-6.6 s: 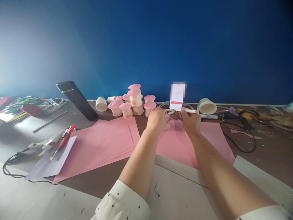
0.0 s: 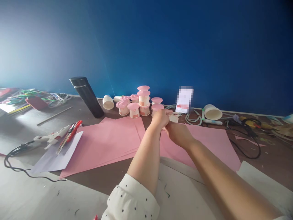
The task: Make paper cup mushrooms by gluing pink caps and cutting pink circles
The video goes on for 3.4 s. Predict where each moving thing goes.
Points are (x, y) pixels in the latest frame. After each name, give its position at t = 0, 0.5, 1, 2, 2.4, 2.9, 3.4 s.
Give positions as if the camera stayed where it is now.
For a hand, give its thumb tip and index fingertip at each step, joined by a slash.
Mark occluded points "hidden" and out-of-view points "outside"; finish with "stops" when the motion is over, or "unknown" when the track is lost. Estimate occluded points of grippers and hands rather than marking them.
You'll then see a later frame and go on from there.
white marker pen: hidden (167, 127) (169, 127) (172, 129) (189, 118) (194, 112) (195, 111)
left hand: (168, 118)/(172, 112) (168, 119)/(172, 112) (168, 119)/(172, 112) (167, 118)/(172, 112) (168, 118)/(172, 113) (167, 115)/(171, 111) (176, 123)/(170, 107)
right hand: (168, 128)/(166, 128) (168, 128)/(168, 131) (168, 128)/(168, 133) (169, 130)/(168, 130) (183, 119)/(183, 121) (189, 110)/(189, 113) (191, 109)/(190, 112)

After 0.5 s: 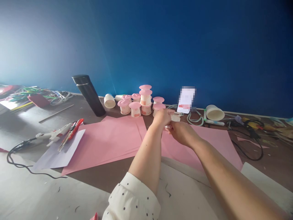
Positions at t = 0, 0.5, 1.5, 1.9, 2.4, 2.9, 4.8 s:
white paper cup: (175, 119) (175, 119) (175, 120) (174, 124) (173, 123) (173, 122) (147, 119)
white marker pen: (168, 127) (171, 127) (173, 128) (191, 118) (196, 112) (198, 111) (180, 119)
left hand: (169, 118)/(174, 112) (169, 119)/(174, 112) (168, 118)/(174, 112) (169, 117)/(173, 113) (169, 115)/(173, 111) (177, 123)/(171, 107) (182, 164)/(186, 153)
right hand: (170, 127)/(170, 130) (170, 128)/(170, 132) (170, 130)/(169, 130) (186, 119)/(185, 121) (192, 110)/(191, 113) (194, 109)/(193, 112) (177, 118)/(175, 118)

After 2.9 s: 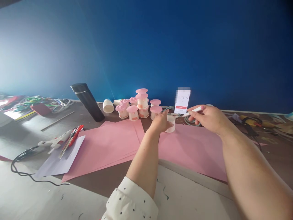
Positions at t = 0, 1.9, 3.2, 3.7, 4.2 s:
white paper cup: (170, 123) (144, 121) stops
white marker pen: (192, 112) (176, 121) (173, 122) stops
left hand: (174, 125)/(168, 109) (181, 165)/(184, 154) unknown
right hand: (188, 110)/(188, 113) (173, 120)/(172, 120) (171, 122)/(170, 121) (170, 122)/(169, 121) (169, 122)/(168, 122)

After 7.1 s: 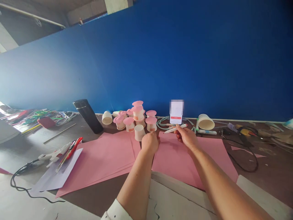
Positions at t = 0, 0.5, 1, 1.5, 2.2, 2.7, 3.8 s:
white marker pen: (175, 129) (175, 130) (175, 130) (175, 130) (177, 129) (177, 130) (209, 123)
red marker cap: (158, 137) (162, 136) (163, 136) (163, 136) (167, 135) (168, 136) hidden
left hand: (158, 138)/(157, 138) (161, 137)/(163, 138) (163, 137)/(164, 138) (163, 137)/(164, 137) (167, 137)/(169, 138) (167, 137)/(170, 141) (164, 150)/(158, 140)
right hand: (175, 124)/(173, 129) (176, 124)/(173, 129) (174, 125)/(172, 130) (174, 126)/(171, 129) (175, 125)/(176, 131) (174, 125)/(175, 130) (207, 121)/(209, 118)

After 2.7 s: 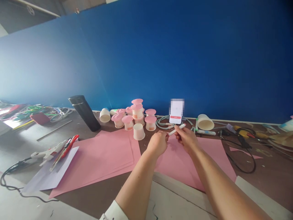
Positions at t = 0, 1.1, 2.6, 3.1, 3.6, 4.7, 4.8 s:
white marker pen: (177, 130) (210, 123) hidden hidden hidden hidden hidden
pink paper sheet: (187, 160) (193, 161) (167, 107) (177, 121) (184, 127) (208, 136) (212, 145)
black-handled scissors: hidden hidden (201, 148) (207, 153) (239, 172) (271, 112) (265, 113)
left hand: (166, 137)/(169, 140) (163, 150)/(157, 140) (146, 115)/(140, 108) (148, 116)/(147, 111) (152, 117)/(151, 112) (156, 118)/(166, 121) (160, 120)/(170, 125)
right hand: (174, 125)/(175, 130) (208, 121)/(210, 119) (211, 141)/(201, 140) (217, 148)/(201, 139) (232, 172)/(231, 169) (241, 119)/(239, 119) unknown

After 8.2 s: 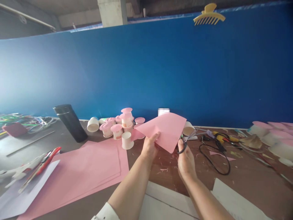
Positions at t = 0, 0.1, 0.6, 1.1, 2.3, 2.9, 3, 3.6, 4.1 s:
pink paper sheet: (165, 130) (165, 129) (152, 119) (150, 121) (155, 127) stops
black-handled scissors: (185, 142) (183, 141) (169, 146) stops
left hand: (160, 132)/(156, 127) (160, 131)/(156, 126) (146, 124)/(143, 118) (148, 126)/(145, 124) (151, 127)/(152, 125) stops
right hand: (180, 140)/(175, 147) (177, 141)/(173, 149) (166, 146)/(161, 151) (166, 147)/(164, 155) stops

